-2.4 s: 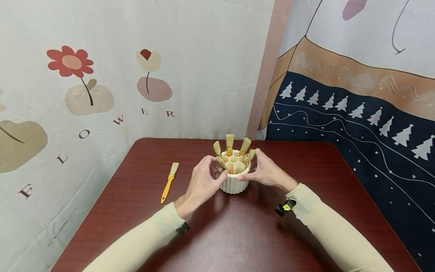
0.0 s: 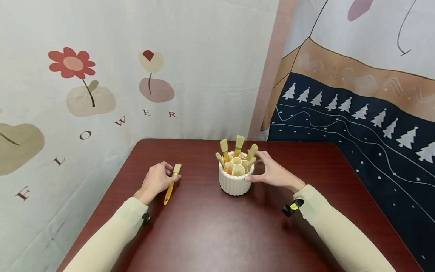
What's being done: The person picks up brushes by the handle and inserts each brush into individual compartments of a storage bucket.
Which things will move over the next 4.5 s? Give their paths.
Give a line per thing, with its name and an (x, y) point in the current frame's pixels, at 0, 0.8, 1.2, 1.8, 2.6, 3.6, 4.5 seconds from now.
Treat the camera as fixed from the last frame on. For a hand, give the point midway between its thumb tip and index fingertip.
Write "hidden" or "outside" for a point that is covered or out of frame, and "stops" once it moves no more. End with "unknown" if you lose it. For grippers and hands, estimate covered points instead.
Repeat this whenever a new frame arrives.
yellow-handled brush: (173, 183) (175, 178) (176, 177) (178, 173) (184, 161) (197, 160) (205, 156)
left hand: (169, 175) (171, 178) (171, 178) (174, 173) (179, 161) (190, 154) (197, 152)

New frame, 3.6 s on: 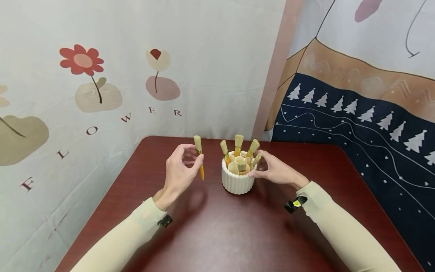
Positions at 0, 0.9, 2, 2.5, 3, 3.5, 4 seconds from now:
yellow-handled brush: (200, 158) (208, 153) (218, 156) (223, 159) (224, 160) stops
left hand: (194, 152) (200, 150) (213, 156) (218, 160) (219, 162) stops

